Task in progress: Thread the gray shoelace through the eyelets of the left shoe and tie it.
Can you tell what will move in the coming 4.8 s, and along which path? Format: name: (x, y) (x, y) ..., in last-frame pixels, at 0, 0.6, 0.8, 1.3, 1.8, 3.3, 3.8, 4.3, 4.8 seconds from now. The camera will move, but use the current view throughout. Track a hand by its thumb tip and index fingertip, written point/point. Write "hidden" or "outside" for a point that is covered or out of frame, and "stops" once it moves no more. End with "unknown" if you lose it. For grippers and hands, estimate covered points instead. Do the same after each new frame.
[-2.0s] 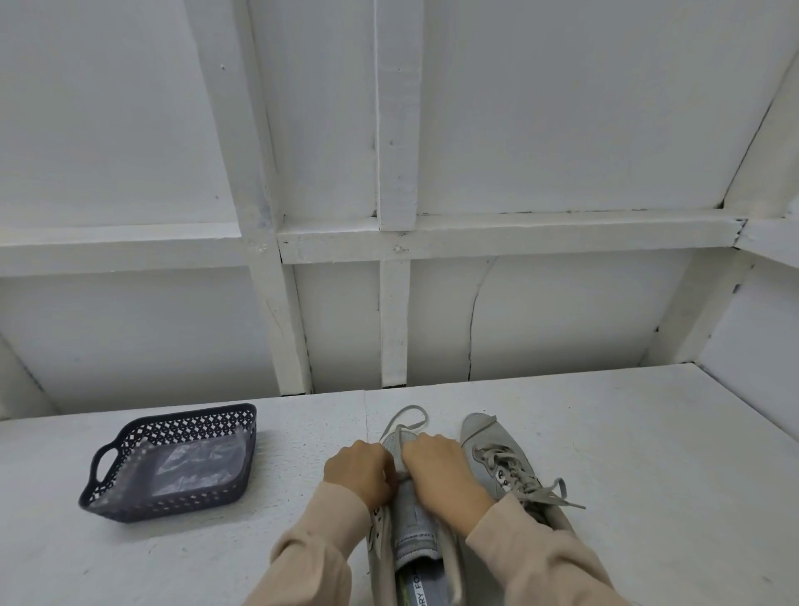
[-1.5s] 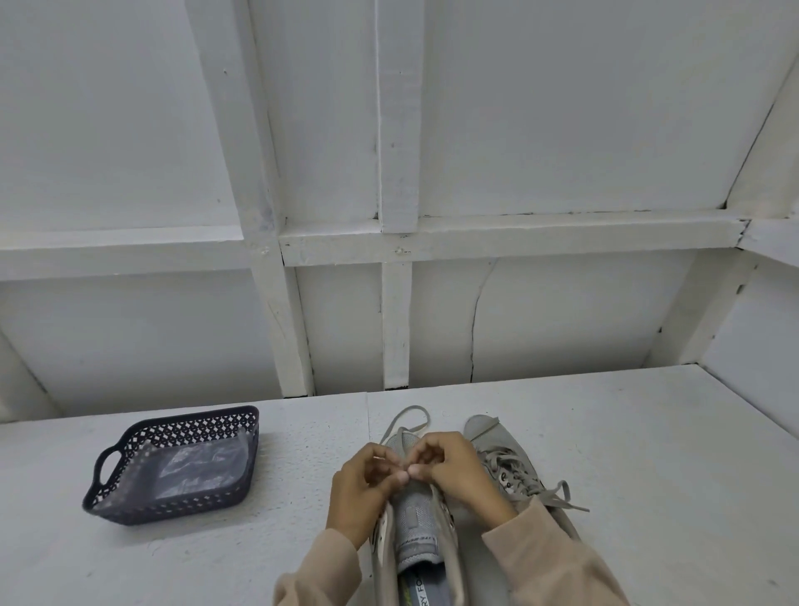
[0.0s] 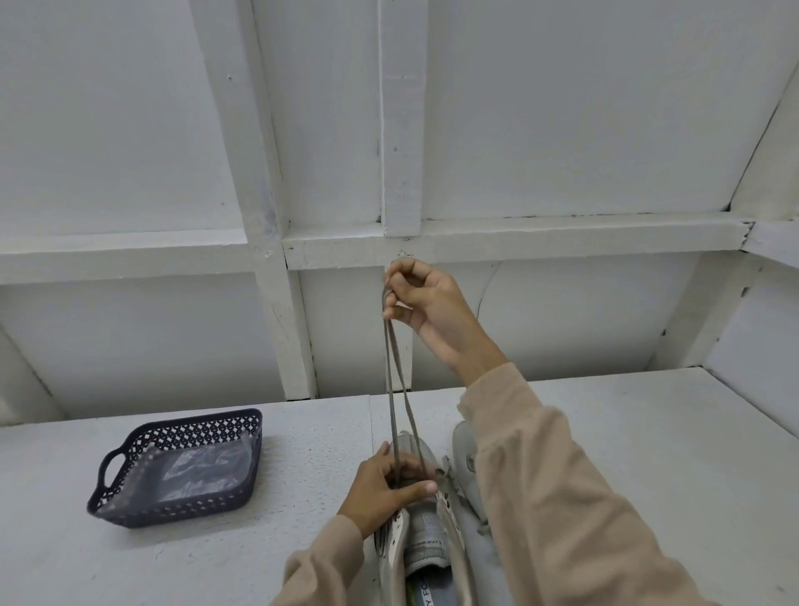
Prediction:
gray shoelace: (393, 375) (418, 450) (416, 454) (399, 429) (394, 399) (401, 365) (409, 380) (389, 417) (413, 468)
left hand: (439, 486)/(434, 472) (430, 461)/(433, 469) (429, 469)/(436, 466) (434, 484)/(434, 475) (438, 482)/(434, 462) (422, 432)/(412, 424) (406, 351)/(421, 353) (362, 399)/(372, 400) (357, 451)/(366, 442)
right hand: (390, 283)/(389, 278) (394, 433)/(425, 455) (392, 451)/(413, 457) (384, 402)/(391, 401) (372, 338)/(378, 340) (395, 251)/(391, 254) (407, 265)/(395, 265) (476, 318)/(471, 321) (483, 326)/(466, 334)

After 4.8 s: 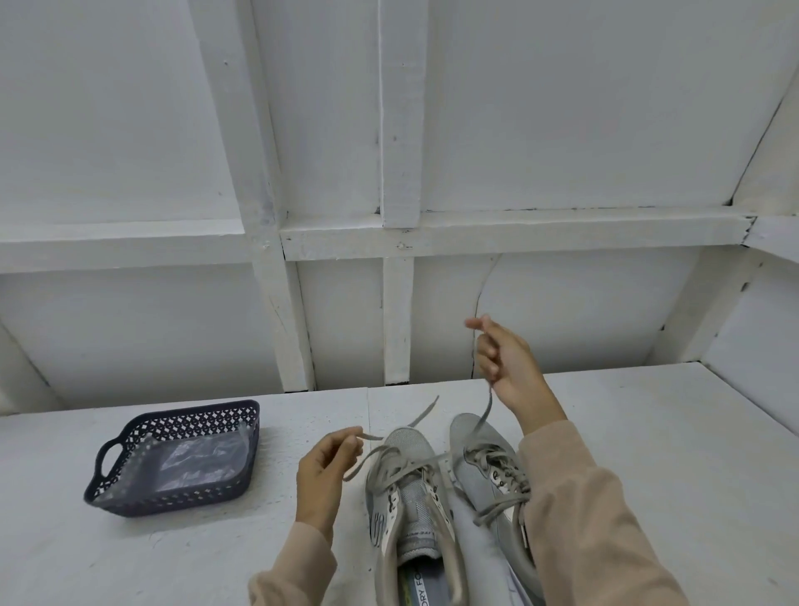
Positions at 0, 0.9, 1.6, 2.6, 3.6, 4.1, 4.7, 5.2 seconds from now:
gray shoelace: (409, 460) (389, 439) (414, 428) (407, 454) (408, 447) (408, 449) (411, 443) (412, 440)
left hand: (354, 442)/(363, 433) (285, 388)/(289, 375) (265, 370)/(269, 356) (387, 496)/(386, 487) (400, 488)/(399, 481) (399, 488)/(401, 479) (391, 480)/(399, 473) (396, 465)/(397, 462)
right hand: (482, 319)/(464, 327) (423, 455)/(439, 468) (430, 369)/(419, 373) (443, 481)/(438, 480) (431, 476)/(423, 477) (419, 480)/(428, 478) (432, 470)/(419, 474) (423, 478)/(413, 477)

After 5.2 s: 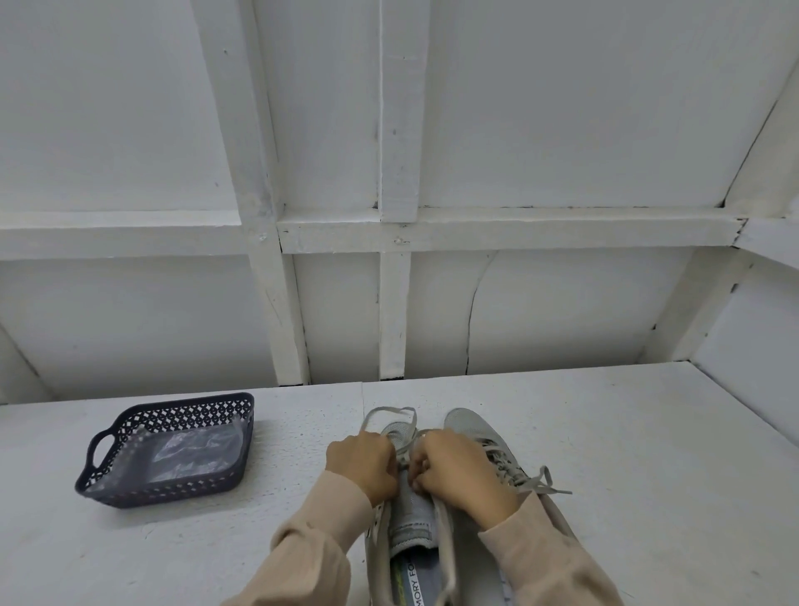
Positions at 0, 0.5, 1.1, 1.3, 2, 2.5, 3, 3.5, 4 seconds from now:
gray shoelace: (407, 434) (401, 430) (402, 422) (402, 422) (387, 401) (404, 418) (405, 439) (396, 436) (392, 416)
left hand: (390, 458)/(391, 455) (402, 471)/(391, 458) (429, 476)/(414, 433) (436, 475)/(425, 439) (433, 480)/(421, 462) (432, 472)/(426, 471) stops
right hand: (417, 471)/(407, 470) (400, 474)/(393, 454) (403, 464)/(396, 457) (403, 459)/(393, 455) (376, 326)/(374, 322) (403, 358)/(398, 358) (406, 405)/(406, 399) (381, 398)/(375, 394) (351, 359)/(350, 357)

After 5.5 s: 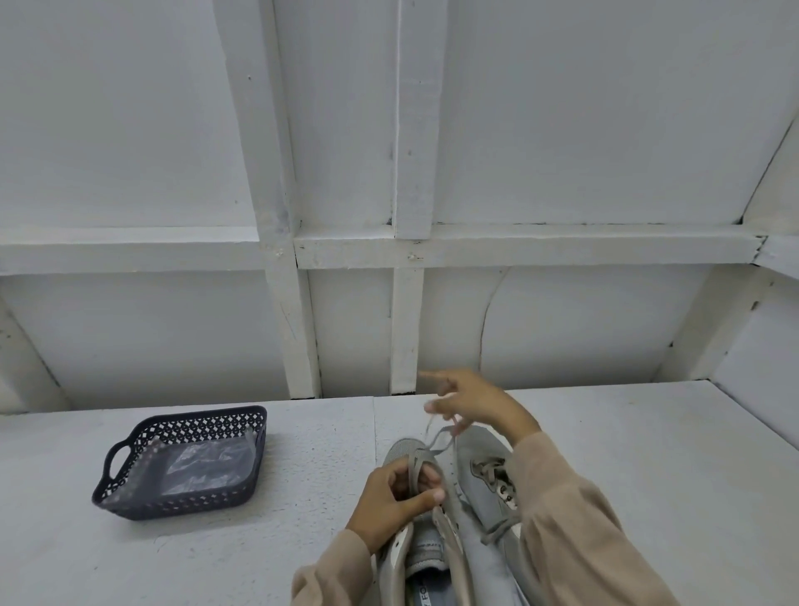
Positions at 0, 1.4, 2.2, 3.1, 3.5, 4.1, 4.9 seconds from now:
gray shoelace: (427, 450) (405, 432) (409, 426) (417, 452) (419, 458) (419, 467) (406, 476)
left hand: (443, 497)/(434, 484) (448, 498)/(439, 475) (414, 394)/(421, 396) (386, 489)/(385, 499) (337, 505)/(347, 513) (385, 441)/(386, 431) (388, 404)/(409, 392)
right hand: (424, 407)/(416, 376) (384, 380)/(395, 391) (427, 368)/(422, 348) (497, 320)/(486, 319) (485, 350)/(474, 359) (458, 383)/(448, 396) (437, 462)/(438, 464)

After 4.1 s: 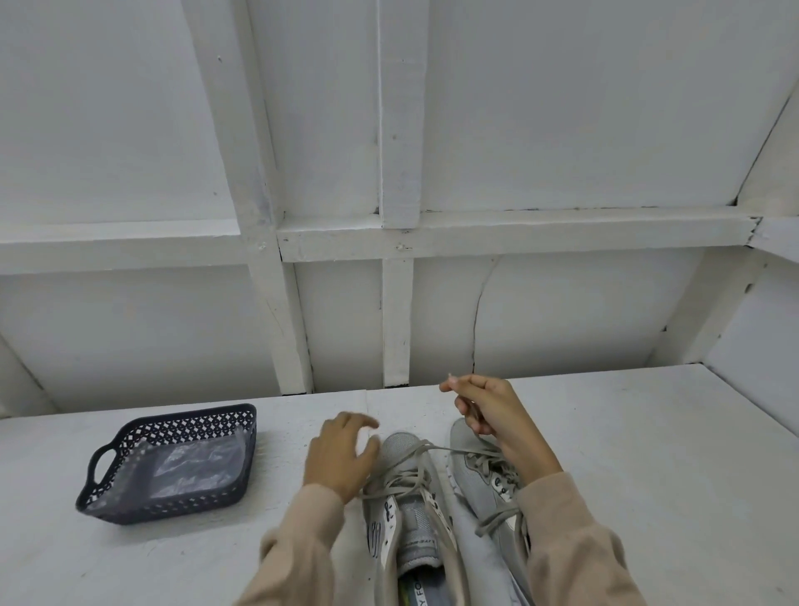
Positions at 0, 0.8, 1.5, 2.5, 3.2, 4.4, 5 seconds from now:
gray shoelace: (412, 462) (399, 472) (403, 471) (405, 472) (407, 471) (405, 468) (402, 463)
left hand: (376, 437)/(378, 426) (380, 399)/(400, 386) (378, 502)/(382, 496) (374, 491)/(381, 493) (420, 498)/(399, 499) (385, 493)/(399, 492) (415, 496)/(392, 473)
right hand: (450, 376)/(440, 389) (430, 457)/(431, 458) (434, 495)/(432, 492) (433, 494)/(426, 492) (429, 500)/(430, 499) (433, 489)/(417, 491) (403, 493)/(402, 476)

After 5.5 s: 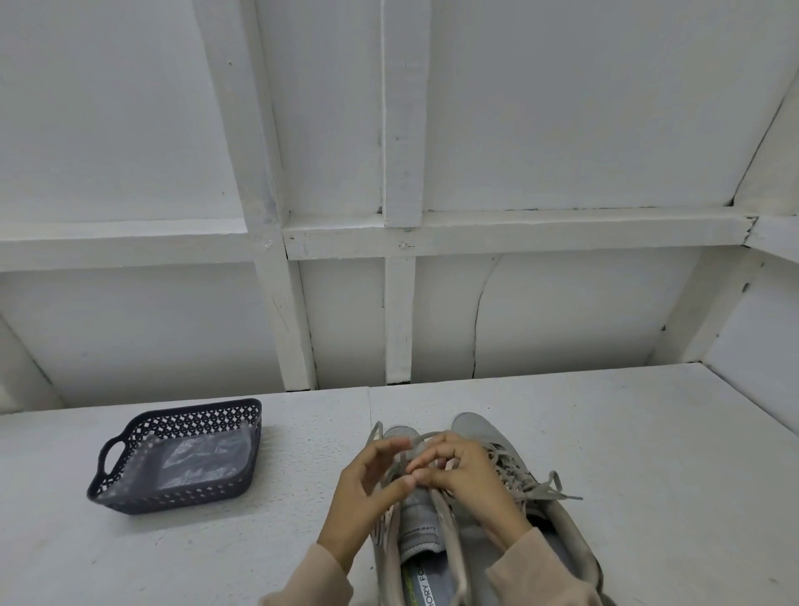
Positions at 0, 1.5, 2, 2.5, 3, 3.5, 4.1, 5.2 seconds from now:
gray shoelace: (407, 455) (427, 438) (417, 471) (403, 456) (405, 440) (405, 427) (399, 417) (393, 410)
left hand: (416, 485)/(408, 448) (441, 496)/(437, 480) (444, 493)/(438, 476) (442, 496)/(437, 476) (444, 492)/(438, 473) (438, 494)/(436, 471) (426, 447)/(409, 429) (385, 442)/(390, 441)
right hand: (410, 479)/(408, 470) (410, 356)/(409, 300) (406, 448)/(428, 475) (395, 438)/(400, 442) (384, 396)/(395, 401) (388, 375)/(402, 376) (383, 364)/(384, 367) (455, 300)/(445, 289)

